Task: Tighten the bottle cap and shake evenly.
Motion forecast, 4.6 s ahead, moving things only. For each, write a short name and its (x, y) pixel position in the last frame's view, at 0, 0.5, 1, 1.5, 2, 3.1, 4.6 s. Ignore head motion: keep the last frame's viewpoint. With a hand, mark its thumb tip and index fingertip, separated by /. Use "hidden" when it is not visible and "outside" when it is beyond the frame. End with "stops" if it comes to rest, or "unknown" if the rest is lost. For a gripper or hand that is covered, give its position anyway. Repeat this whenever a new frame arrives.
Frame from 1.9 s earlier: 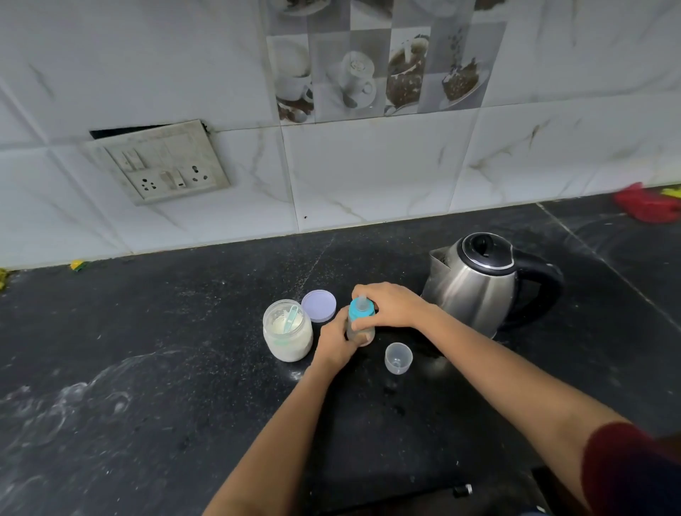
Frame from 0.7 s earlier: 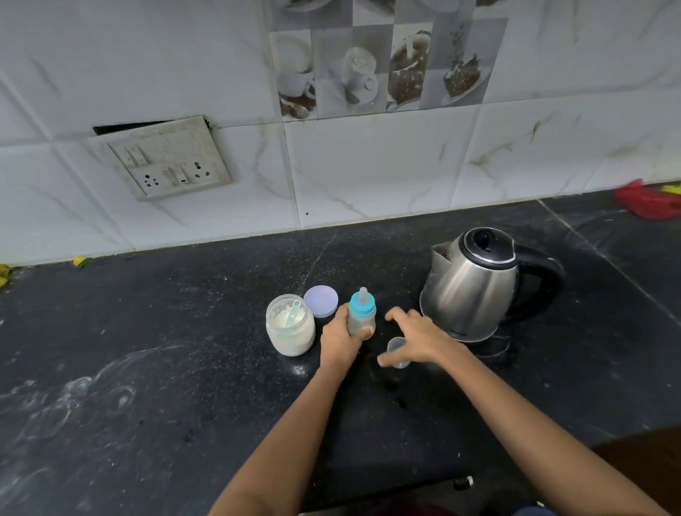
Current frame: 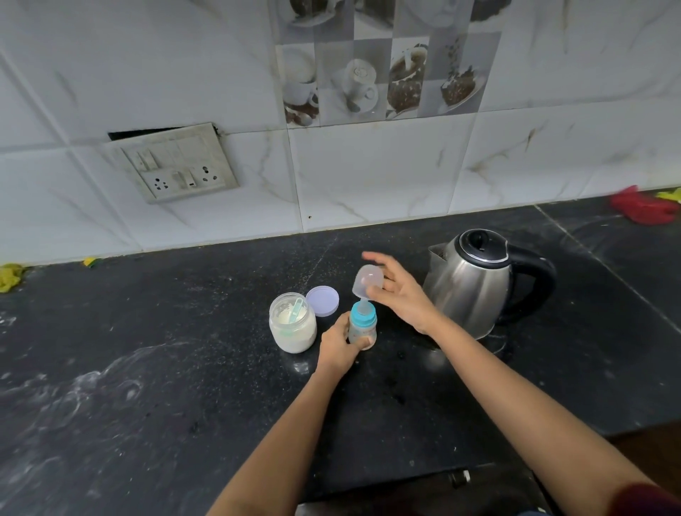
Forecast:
baby bottle with turquoise collar: (363, 328) (362, 326) (361, 326) (370, 327) (376, 328) (379, 320) (370, 316)
clear plastic bottle cap: (368, 282) (363, 307) (362, 308) (367, 290) (378, 289) (383, 287) (371, 278)
left hand: (370, 343)/(358, 316) (370, 342)/(360, 314) (370, 340)/(361, 316) (378, 328)/(367, 324) (386, 320)/(380, 321) (399, 333)/(373, 321) (349, 374)/(346, 379)
right hand: (365, 293)/(364, 258) (362, 325)/(355, 295) (356, 326)/(354, 291) (376, 308)/(371, 280) (380, 296)/(373, 274) (377, 311)/(388, 273) (369, 298)/(370, 273)

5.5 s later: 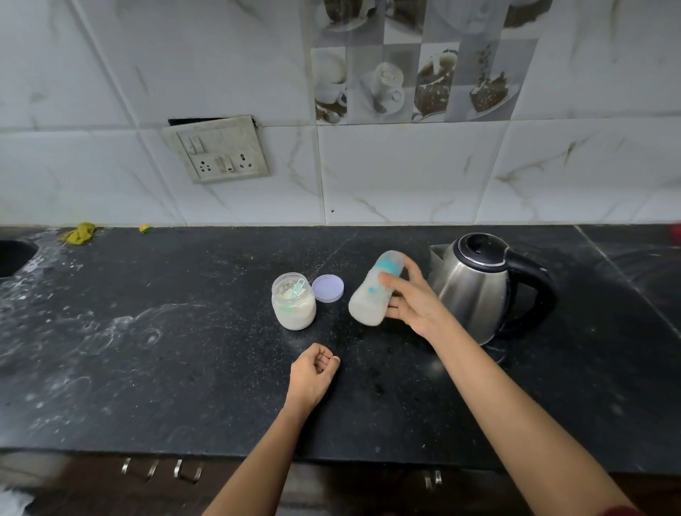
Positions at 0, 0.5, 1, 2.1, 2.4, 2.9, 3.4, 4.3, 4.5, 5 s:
baby bottle with turquoise collar: (375, 293) (365, 299) (362, 297) (363, 289) (363, 289) (369, 283) (365, 291) (379, 271) (366, 287) (367, 287)
clear plastic bottle cap: (390, 262) (382, 268) (382, 268) (382, 258) (378, 254) (390, 251) (375, 257) (401, 240) (378, 248) (372, 245)
right hand: (376, 278)/(391, 257) (365, 284)/(381, 264) (364, 284)/(382, 262) (369, 275)/(385, 252) (368, 274)/(383, 249) (376, 274)/(394, 245) (358, 279)/(383, 251) (370, 269)/(400, 235) (358, 284)/(382, 241) (360, 280)/(377, 239)

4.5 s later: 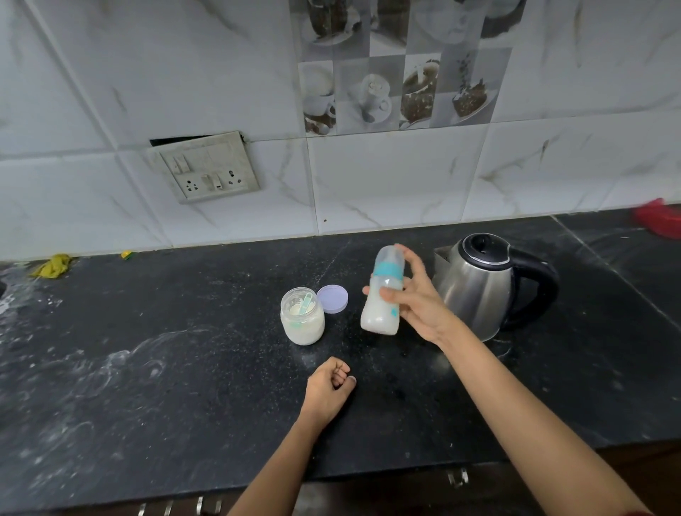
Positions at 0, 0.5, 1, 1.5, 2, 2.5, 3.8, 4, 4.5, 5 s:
baby bottle with turquoise collar: (383, 297) (386, 297) (393, 280) (387, 289) (389, 293) (393, 271) (386, 292) (378, 317) (391, 286) (379, 327)
clear plastic bottle cap: (390, 257) (386, 255) (413, 249) (394, 250) (389, 250) (411, 235) (394, 252) (374, 274) (411, 254) (373, 286)
right hand: (376, 295)/(392, 249) (381, 291)/(388, 248) (394, 270)/(410, 242) (380, 283)/(393, 243) (385, 289)/(388, 241) (391, 261)/(407, 229) (382, 287)/(397, 245) (373, 313)/(375, 263) (390, 278)/(409, 249) (372, 318)/(374, 275)

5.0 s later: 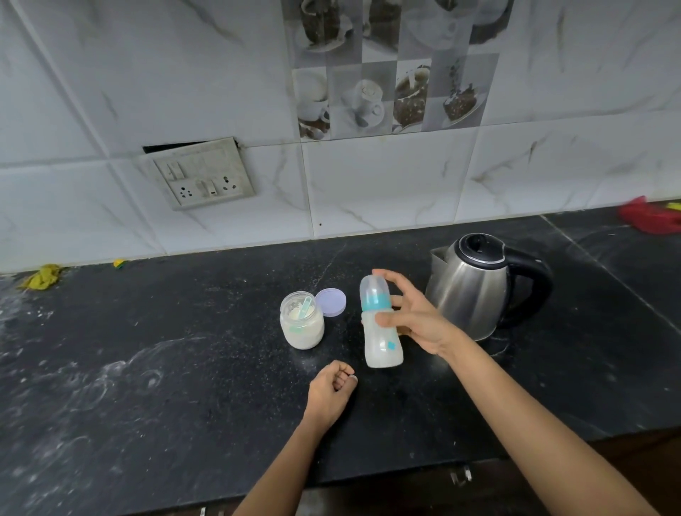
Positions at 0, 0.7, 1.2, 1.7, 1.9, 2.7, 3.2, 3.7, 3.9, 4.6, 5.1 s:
baby bottle with turquoise collar: (380, 328) (366, 324) (388, 297) (385, 279) (374, 291) (385, 308) (383, 302) (384, 286) (385, 283) (383, 286) (386, 269)
clear plastic bottle cap: (373, 287) (370, 286) (402, 266) (405, 252) (384, 255) (391, 271) (388, 265) (402, 259) (406, 256) (393, 243) (413, 241)
left hand: (354, 379)/(356, 377) (353, 334)/(369, 338) (357, 351)/(364, 357) (365, 388)/(366, 381) (368, 392)/(369, 382) (364, 388)/(361, 370) stops
right hand: (373, 320)/(373, 277) (375, 321)/(379, 279) (388, 296)/(407, 261) (388, 276)/(404, 251) (377, 287)/(388, 253) (386, 296)/(390, 266) (383, 289)/(391, 263) (389, 274)/(399, 255) (391, 273)/(401, 253) (385, 275)/(393, 238) (390, 262)/(409, 233)

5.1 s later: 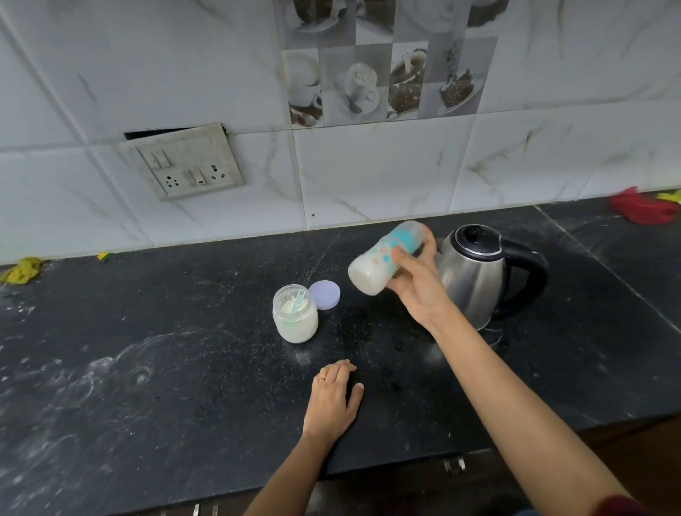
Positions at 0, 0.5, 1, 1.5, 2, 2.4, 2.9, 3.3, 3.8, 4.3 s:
baby bottle with turquoise collar: (382, 262) (359, 288) (374, 279) (378, 276) (367, 282) (376, 276) (378, 266) (367, 283) (382, 263) (374, 281)
clear plastic bottle cap: (410, 233) (366, 242) (396, 241) (397, 232) (385, 237) (388, 230) (403, 229) (379, 236) (401, 219) (383, 232)
right hand: (386, 255)/(405, 224) (362, 281)/(369, 231) (377, 270)/(394, 233) (383, 269)/(396, 225) (375, 272)/(386, 229) (381, 269)/(391, 220) (385, 258)/(400, 221) (374, 272)/(381, 229) (387, 252)/(400, 212) (378, 274)/(383, 225)

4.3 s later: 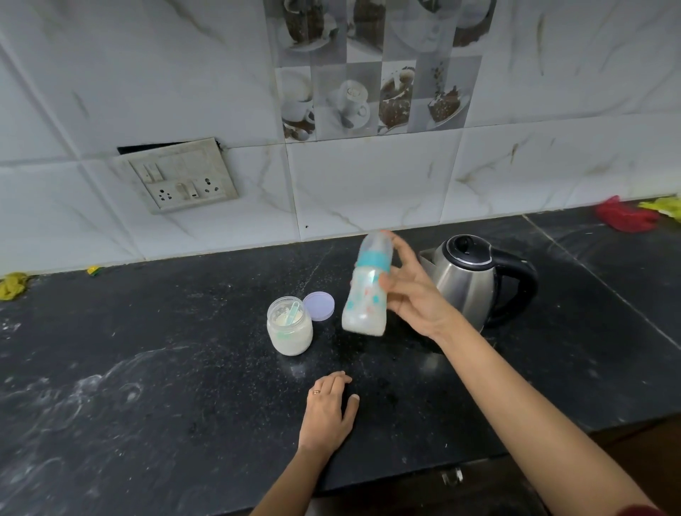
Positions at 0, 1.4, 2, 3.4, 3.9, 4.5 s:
baby bottle with turquoise collar: (368, 291) (378, 278) (382, 273) (386, 265) stops
clear plastic bottle cap: (377, 244) hidden (397, 256) (408, 234) (398, 230) (403, 231)
right hand: (372, 285)/(376, 237) (389, 256)/(383, 269) (393, 246)/(395, 247) (393, 240)/(403, 224) (391, 243)/(390, 225) (395, 242)/(396, 227)

